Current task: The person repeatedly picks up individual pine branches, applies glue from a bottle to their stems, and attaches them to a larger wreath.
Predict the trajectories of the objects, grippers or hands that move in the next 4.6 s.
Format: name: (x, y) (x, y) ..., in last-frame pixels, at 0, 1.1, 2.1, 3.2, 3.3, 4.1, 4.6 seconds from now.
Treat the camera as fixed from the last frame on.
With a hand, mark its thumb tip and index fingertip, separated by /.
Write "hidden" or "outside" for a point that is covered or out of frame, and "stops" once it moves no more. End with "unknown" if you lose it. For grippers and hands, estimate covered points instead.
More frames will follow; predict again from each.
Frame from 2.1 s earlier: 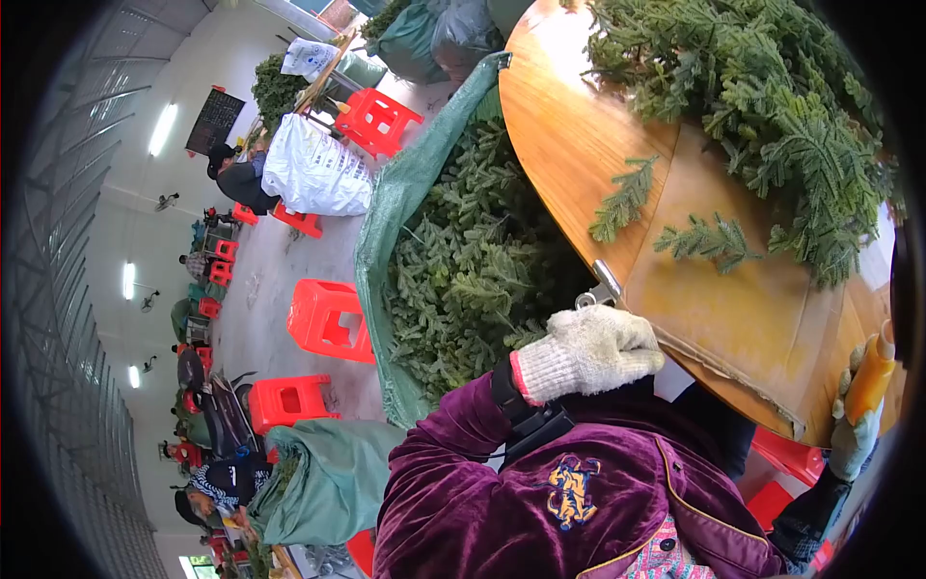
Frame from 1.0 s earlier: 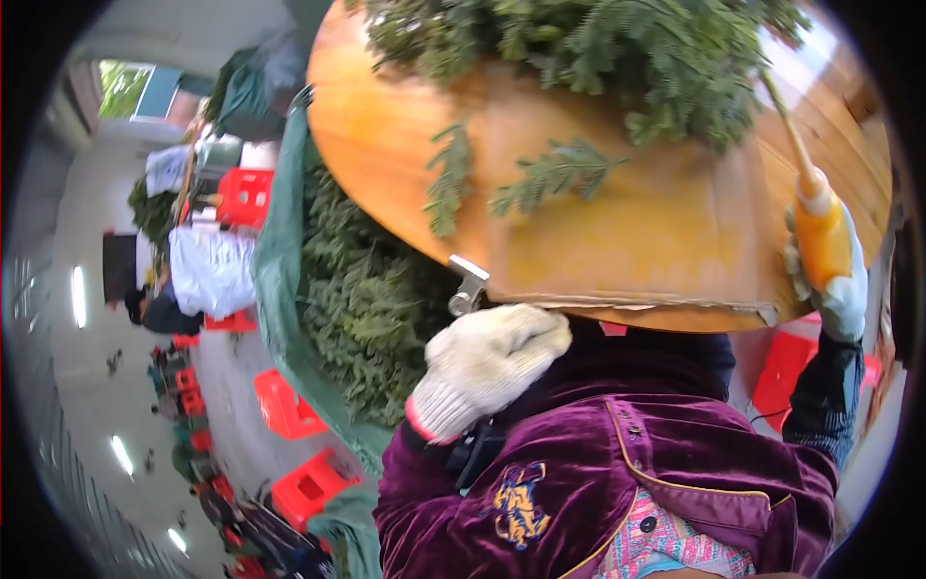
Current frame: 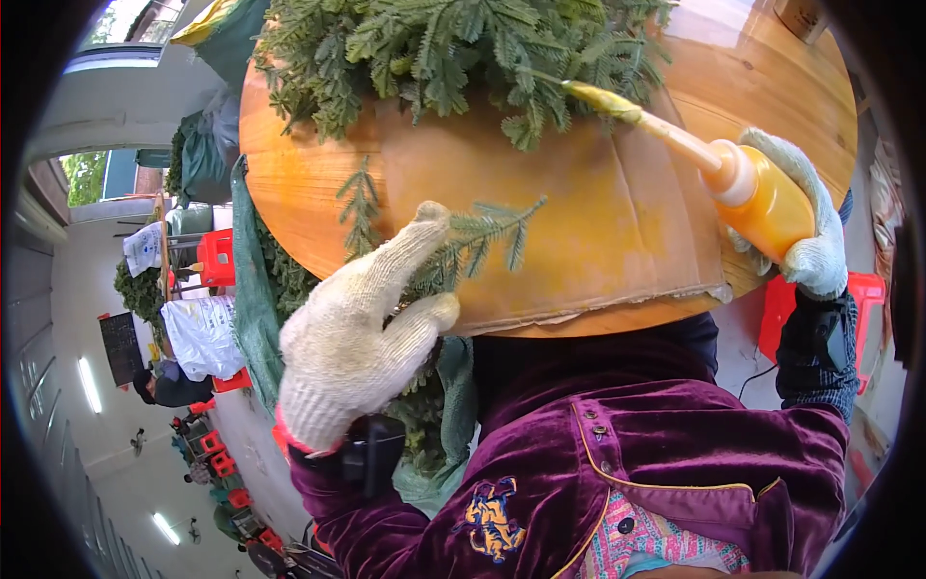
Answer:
yellow glue squeeze bottle: (755, 198) (681, 224) (676, 221) (684, 233) (688, 234) (733, 244) (759, 255)
small pine sprig: (475, 239) (506, 240) (513, 223) (518, 223) (519, 223) (524, 224) (531, 223)
left hand: (433, 314)/(419, 227) (476, 275)/(489, 200) (490, 266)/(440, 182) (505, 270)/(444, 180) (503, 268)/(445, 179) (502, 264)/(459, 179) (495, 253)/(470, 179)
right hand: (789, 267)/(738, 131) (715, 282)/(676, 167) (705, 276)/(679, 166) (733, 277)/(675, 183) (738, 277)/(678, 183) (766, 284)/(733, 196) (789, 290)/(765, 207)

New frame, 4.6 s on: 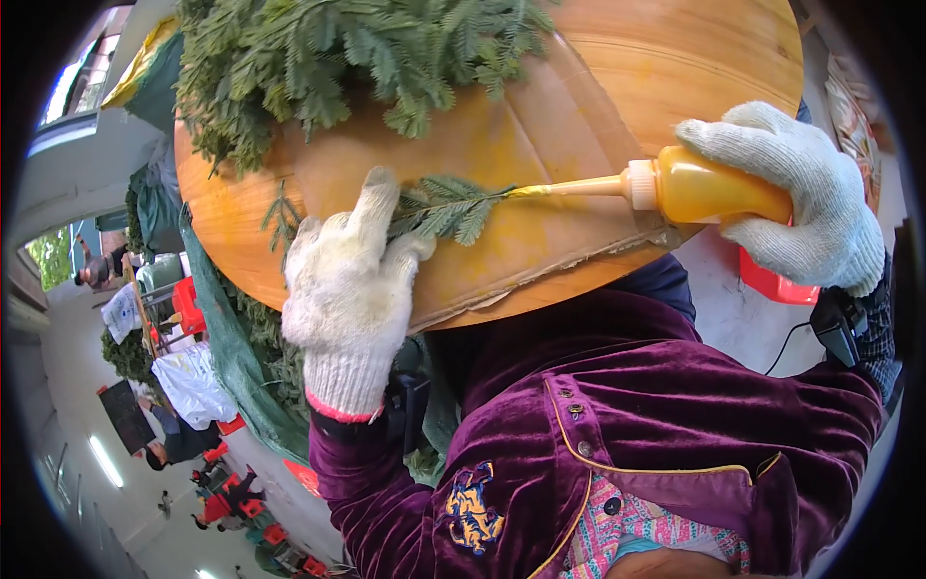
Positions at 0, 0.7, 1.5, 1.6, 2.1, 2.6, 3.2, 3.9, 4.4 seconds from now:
yellow glue squeeze bottle: (706, 188) (708, 95) (692, 101) (692, 105) (652, 159) (572, 177) (572, 179) (619, 177) (665, 189)
small pine sprig: (446, 208) (276, 366) hidden hidden hidden hidden hidden hidden hidden
small pine sprig: (282, 217) (282, 217) (282, 220) (275, 219) (413, 229) (408, 233) (407, 233) (415, 226) (424, 222)
left hand: (420, 247)/(378, 179) (276, 386)/(251, 372) (316, 252)/(282, 234) (312, 259)/(280, 236) (399, 275)/(360, 186) (397, 275)/(359, 178) (403, 269)/(341, 210) (396, 266)/(359, 206) (393, 268)/(363, 219)
right hand: (751, 220)/(701, 134) (747, 143)/(670, 60) (744, 148)/(653, 51) (736, 153)/(646, 57) (689, 232)/(642, 91) (626, 219)/(540, 123) (640, 214)/(537, 141) (703, 203)/(598, 125) (721, 224)/(646, 135)

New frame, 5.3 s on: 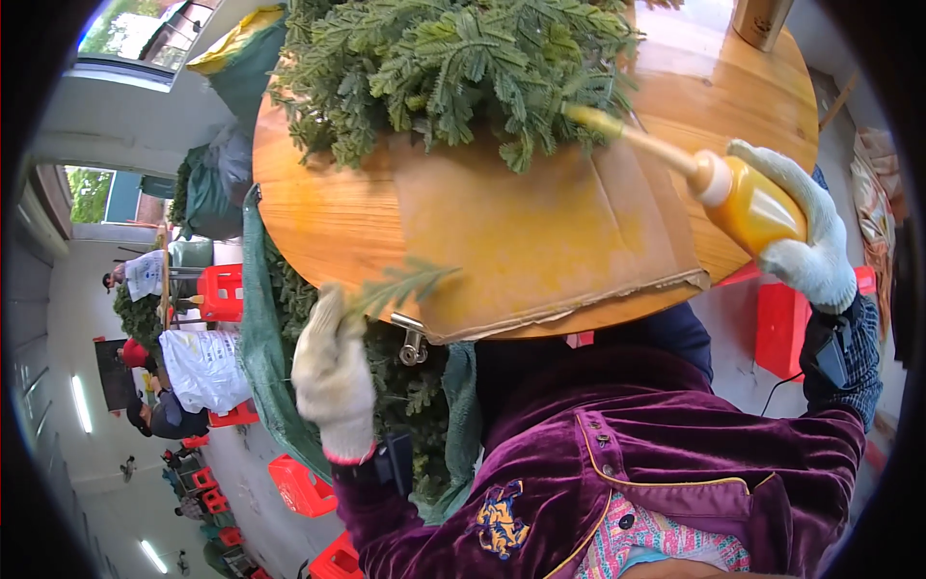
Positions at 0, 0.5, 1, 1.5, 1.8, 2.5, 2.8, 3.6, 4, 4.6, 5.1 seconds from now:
yellow glue squeeze bottle: (745, 200) (708, 167) (711, 173) (711, 168) (709, 169) (709, 176) (718, 172) (694, 243) (638, 248) (629, 253) (619, 244)
small pine sprig: hidden hidden hidden hidden hidden (429, 66) (392, 90) (483, 236) (480, 233) (473, 225) (485, 226)
left hand: (351, 322)/(327, 288) (318, 299)/(291, 260) (445, 130)/(414, 90) (371, 176)/(358, 151) (456, 130)/(406, 91) (440, 87)/(414, 84) (388, 123)/(371, 119) (456, 269)/(452, 237) (459, 270)/(449, 242) (465, 248)/(414, 209) (486, 249)/(424, 193)
right hand: (761, 253)/(739, 138) (729, 207)/(697, 138) (731, 210)/(695, 139) (729, 208)/(700, 137) (723, 212)/(699, 139) (722, 222)/(698, 142) (732, 208)/(705, 137) (703, 299)/(698, 187) (665, 299)/(636, 199) (662, 294)/(623, 209) (647, 287)/(619, 190)

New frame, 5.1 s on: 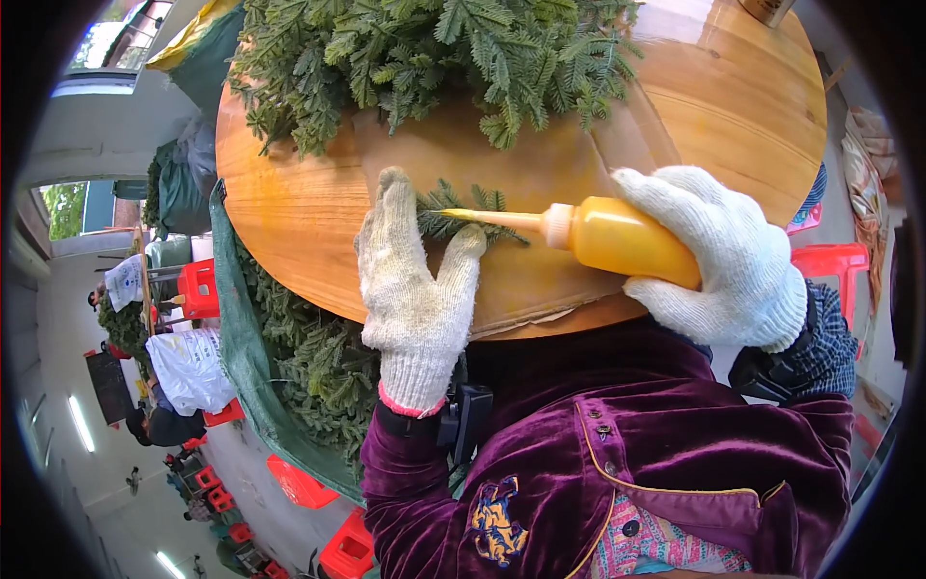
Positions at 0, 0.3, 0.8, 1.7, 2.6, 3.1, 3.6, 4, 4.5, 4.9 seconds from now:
yellow glue squeeze bottle: (622, 239) (595, 236) (590, 241) (595, 240) (649, 279) (664, 298) (682, 304) (647, 271) (705, 222) (695, 207)
small pine sprig: (466, 214) (453, 209) (451, 207) (461, 209) (464, 210) (462, 209) (463, 209) (462, 208) (479, 225) (385, 294)
left hand: (468, 239)/(395, 183) (472, 242)/(367, 184) (470, 242)/(367, 182) (476, 239)/(382, 190) (470, 239)/(387, 194) (469, 237)/(386, 192) (469, 234)/(387, 192) (469, 234)/(398, 195) (504, 250)/(444, 166) (406, 298)/(376, 279)
right hand: (651, 285)/(623, 178) (634, 275)/(583, 196) (631, 291)/(577, 202) (651, 276)/(589, 198) (685, 325)/(655, 239) (693, 341)/(674, 258) (706, 349)/(693, 263) (674, 315)/(651, 223) (715, 271)/(706, 169) (712, 248)/(697, 153)

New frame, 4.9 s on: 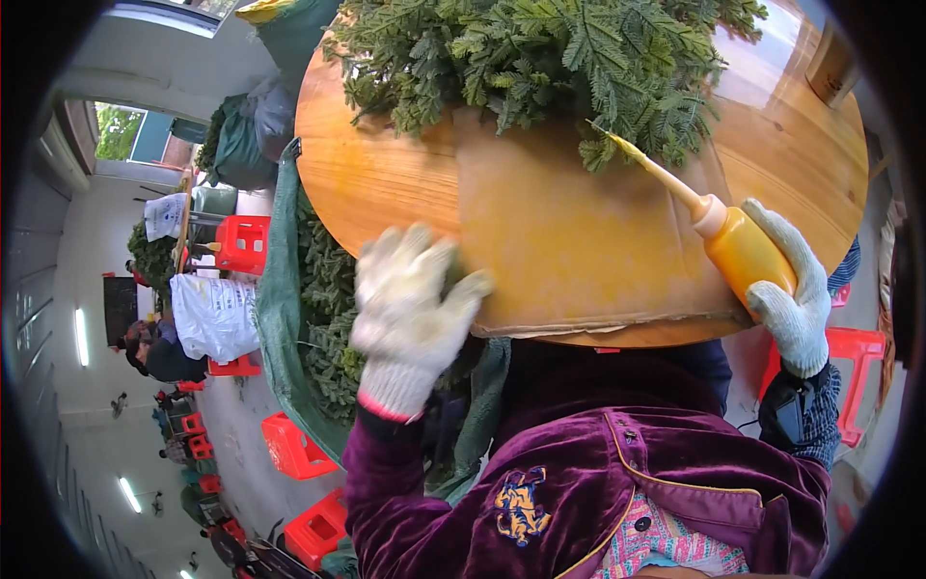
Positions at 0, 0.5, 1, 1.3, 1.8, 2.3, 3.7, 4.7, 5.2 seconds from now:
yellow glue squeeze bottle: (744, 256) (739, 249) (750, 246) (756, 220) (767, 200) (741, 214) (657, 294) (680, 300) (704, 318)
small pine sprig: hidden hidden (426, 82) (391, 109) (557, 240) (547, 225) (549, 226) (556, 228) (559, 236)
left hand: (471, 286)/(447, 262) (375, 209)/(335, 177) (397, 110)/(394, 102) (365, 148)/(363, 131) (506, 226)/(511, 213) (471, 226)/(424, 172) (562, 273)/(491, 189) (567, 279)/(500, 190) (557, 284)/(502, 192)
right hand: (753, 293)/(752, 210) (747, 298)/(748, 202) (763, 288)/(761, 197) (771, 250)/(756, 179) (796, 220)/(770, 172) (747, 260)/(742, 178) (672, 342)/(667, 254) (710, 353)/(689, 261) (731, 373)/(712, 279)

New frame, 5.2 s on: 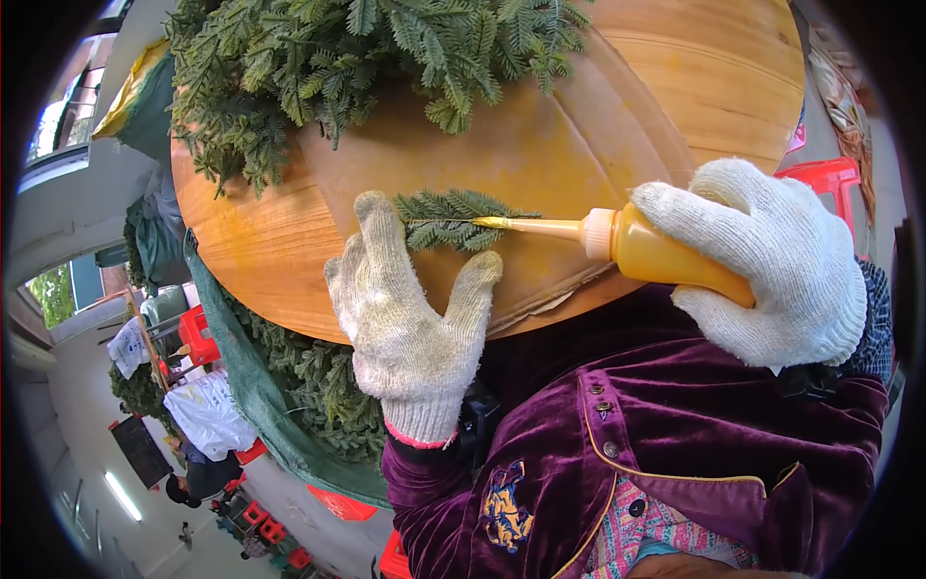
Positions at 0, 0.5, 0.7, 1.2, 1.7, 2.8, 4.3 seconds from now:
yellow glue squeeze bottle: (663, 248) (686, 250) (692, 249) (734, 229) (722, 81) (720, 95) (630, 235)
small pine sprig: hidden hidden hidden hidden hidden (253, 262) (448, 231)
left hand: (480, 267)/(370, 205) (461, 270)/(407, 199) (444, 271)/(409, 205) (414, 245)/(417, 207) (278, 397)/(247, 384) (231, 300)/(217, 288) (377, 280)/(375, 257)
right hand: (717, 294)/(656, 202) (732, 295)/(684, 204) (736, 293)/(696, 206) (747, 292)/(724, 153) (769, 145)/(672, 65) (764, 145)/(667, 69) (665, 294)/(622, 170)

